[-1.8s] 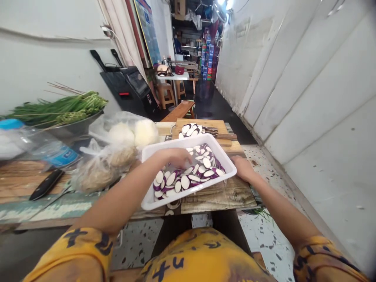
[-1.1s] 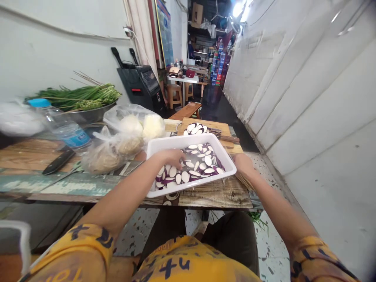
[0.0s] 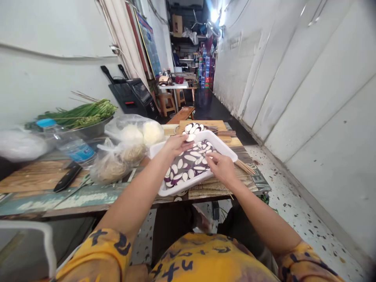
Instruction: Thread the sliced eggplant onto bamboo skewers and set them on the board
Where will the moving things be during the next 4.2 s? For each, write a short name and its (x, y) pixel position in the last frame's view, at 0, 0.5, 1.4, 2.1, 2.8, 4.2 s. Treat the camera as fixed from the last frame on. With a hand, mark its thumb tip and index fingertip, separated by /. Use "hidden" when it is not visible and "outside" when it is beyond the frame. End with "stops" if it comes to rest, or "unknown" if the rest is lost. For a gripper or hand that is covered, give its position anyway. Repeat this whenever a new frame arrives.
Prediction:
left hand: (189, 136)/(188, 136) (187, 135)/(186, 135) (187, 136)/(186, 135) (190, 137)/(189, 135) (192, 137)/(190, 136) (194, 148)/(191, 148)

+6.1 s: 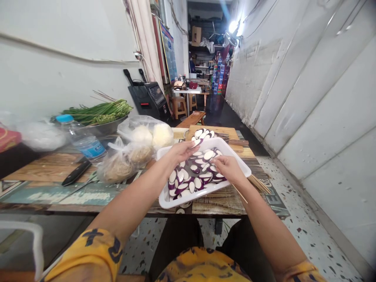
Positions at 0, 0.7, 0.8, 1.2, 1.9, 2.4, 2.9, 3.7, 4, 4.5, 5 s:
bamboo skewer: (228, 177) (227, 177) (227, 177) (227, 178) (227, 179) (223, 173) (224, 171) (225, 165) (224, 165) (221, 165) (221, 174)
oval eggplant slice: (209, 154) (209, 154) (209, 154) (208, 154) (209, 154) (211, 149) (213, 153) (218, 149) (217, 150) (213, 153) (215, 167)
oval eggplant slice: (197, 143) (197, 144) (196, 145) (196, 145) (199, 146) (205, 144) (212, 149) (212, 144) (211, 145) (207, 149) (207, 164)
left hand: (195, 144)/(194, 141) (197, 142)/(197, 142) (197, 142)/(198, 142) (197, 142)/(198, 143) (201, 145)/(203, 144) (210, 146)/(210, 145) (214, 148)/(213, 148) (202, 148)/(201, 151) (202, 167)/(199, 166) (198, 151)/(199, 149) (195, 144)/(197, 143)
right hand: (212, 161)/(212, 166) (213, 160)/(210, 164) (213, 160)/(211, 165) (212, 160)/(211, 165) (213, 160)/(211, 165) (215, 156)/(213, 162) (216, 157)/(212, 162) (220, 156)/(215, 159) (219, 156)/(214, 159) (217, 159)/(213, 164) (220, 173)/(227, 183)

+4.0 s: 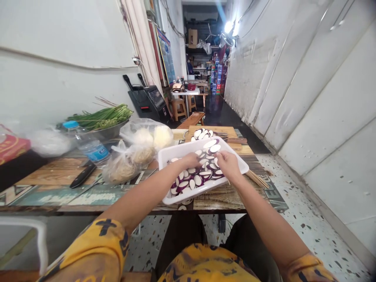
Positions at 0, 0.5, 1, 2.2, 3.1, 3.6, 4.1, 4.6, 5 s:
bamboo skewer: (223, 162) (220, 162) (220, 171) (219, 170) (220, 170) (219, 169) (219, 162) (222, 160) (218, 162)
oval eggplant slice: (215, 148) (212, 152) (213, 164) (213, 164) (214, 164) (214, 163) (214, 153) (218, 152) (212, 154)
oval eggplant slice: (210, 143) (206, 148) (206, 162) (206, 161) (206, 161) (207, 160) (208, 150) (212, 147) (206, 150)
oval eggplant slice: hidden (198, 148) (197, 143) (198, 143) (200, 143) (203, 143) (210, 143) (214, 139) (206, 140)
left hand: (202, 166)/(199, 165) (198, 150)/(199, 148) (194, 144)/(196, 143) (196, 143)/(196, 142) (198, 145)/(199, 142) (200, 145)/(202, 142) (200, 144)/(201, 144) (201, 138)/(205, 145) (207, 142)/(209, 141)
right hand: (218, 154)/(213, 157) (215, 157)/(212, 161) (219, 170)/(225, 179) (218, 169)/(225, 178) (219, 169)/(219, 178) (218, 168)/(222, 178) (217, 159)/(214, 164) (220, 158)/(217, 162) (216, 160)/(214, 164)

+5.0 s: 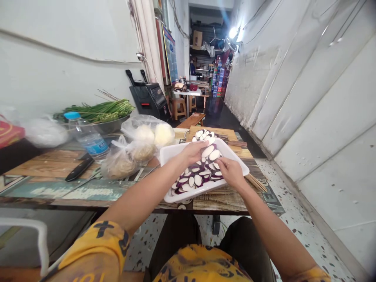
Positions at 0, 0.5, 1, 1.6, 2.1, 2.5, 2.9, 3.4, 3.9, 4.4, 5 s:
bamboo skewer: (220, 163) (221, 166) (220, 169) (221, 168) (221, 168) (220, 165) (230, 157) (228, 159) (228, 160) (227, 167) (225, 170)
oval eggplant slice: (214, 155) (216, 159) (216, 162) (216, 162) (216, 162) (216, 157) (228, 150) (224, 152) (223, 154) (222, 162) (221, 164)
oval eggplant slice: (208, 151) (210, 155) (209, 159) (210, 158) (210, 157) (210, 153) (222, 144) (218, 148) (218, 150) (215, 158) (214, 161)
oval eggplant slice: (209, 141) (205, 136) (201, 136) (206, 138) (208, 138) (213, 143) (226, 136) (221, 141) (220, 141) (217, 148) (215, 151)
left hand: (210, 143)/(211, 142) (202, 138)/(204, 135) (199, 138)/(201, 135) (203, 140)/(202, 138) (204, 141)/(204, 139) (210, 144)/(213, 141) (204, 144)/(207, 143) (203, 167)/(205, 165) (208, 155)/(208, 144) (203, 143)/(201, 141) (201, 141)/(200, 139)
right hand: (218, 161)/(215, 165) (220, 165)/(219, 173) (220, 168)/(220, 176) (220, 168)/(218, 176) (220, 167)/(217, 175) (219, 163)/(216, 169) (229, 157)/(224, 159) (227, 158)/(223, 161) (227, 160)/(223, 162) (227, 167)/(225, 174) (226, 170)/(226, 180)

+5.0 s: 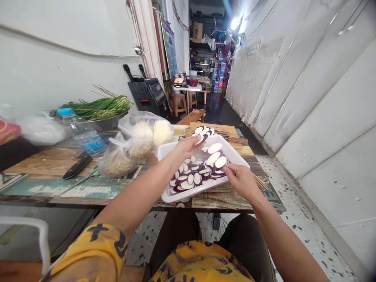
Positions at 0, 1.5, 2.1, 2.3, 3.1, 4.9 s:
bamboo skewer: (225, 168) (224, 168) (221, 162) (222, 161) (222, 126) hidden
oval eggplant slice: (221, 162) (220, 162) (217, 156) (218, 155) (218, 122) hidden
oval eggplant slice: (213, 158) (212, 158) (211, 152) (212, 150) (213, 121) hidden
oval eggplant slice: (214, 148) (214, 149) (214, 141) (215, 140) (214, 116) hidden
oval eggplant slice: (199, 140) (202, 142) (205, 138) (207, 137) (207, 117) hidden
left hand: (201, 138)/(199, 136) (205, 139)/(203, 137) (206, 137)/(207, 139) (209, 137)/(211, 140) (208, 178)/(209, 170) (212, 170)/(213, 170)
right hand: (226, 168)/(226, 178) (223, 169)/(224, 178) (221, 163)/(219, 170) (221, 161)/(218, 166) (224, 128)/(223, 131) (247, 140)/(243, 142)

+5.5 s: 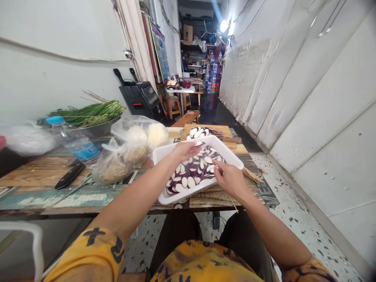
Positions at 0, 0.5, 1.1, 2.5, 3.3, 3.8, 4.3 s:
bamboo skewer: (223, 182) (224, 183) (224, 186) (216, 181) (221, 163) (225, 160) (224, 166)
oval eggplant slice: (198, 144) (199, 144) (200, 144) (199, 144) (211, 149) (215, 146) (211, 153)
left hand: (197, 144)/(198, 143) (198, 143)/(198, 142) (200, 143)/(199, 143) (200, 142)/(201, 142) (210, 148)/(210, 150) (211, 163)/(210, 161) unknown
right hand: (215, 169)/(211, 161) (215, 169)/(210, 162) (216, 169)/(211, 163) (211, 165)/(206, 159) (216, 152)/(212, 155) (219, 151)/(216, 153) (217, 157)/(214, 159)

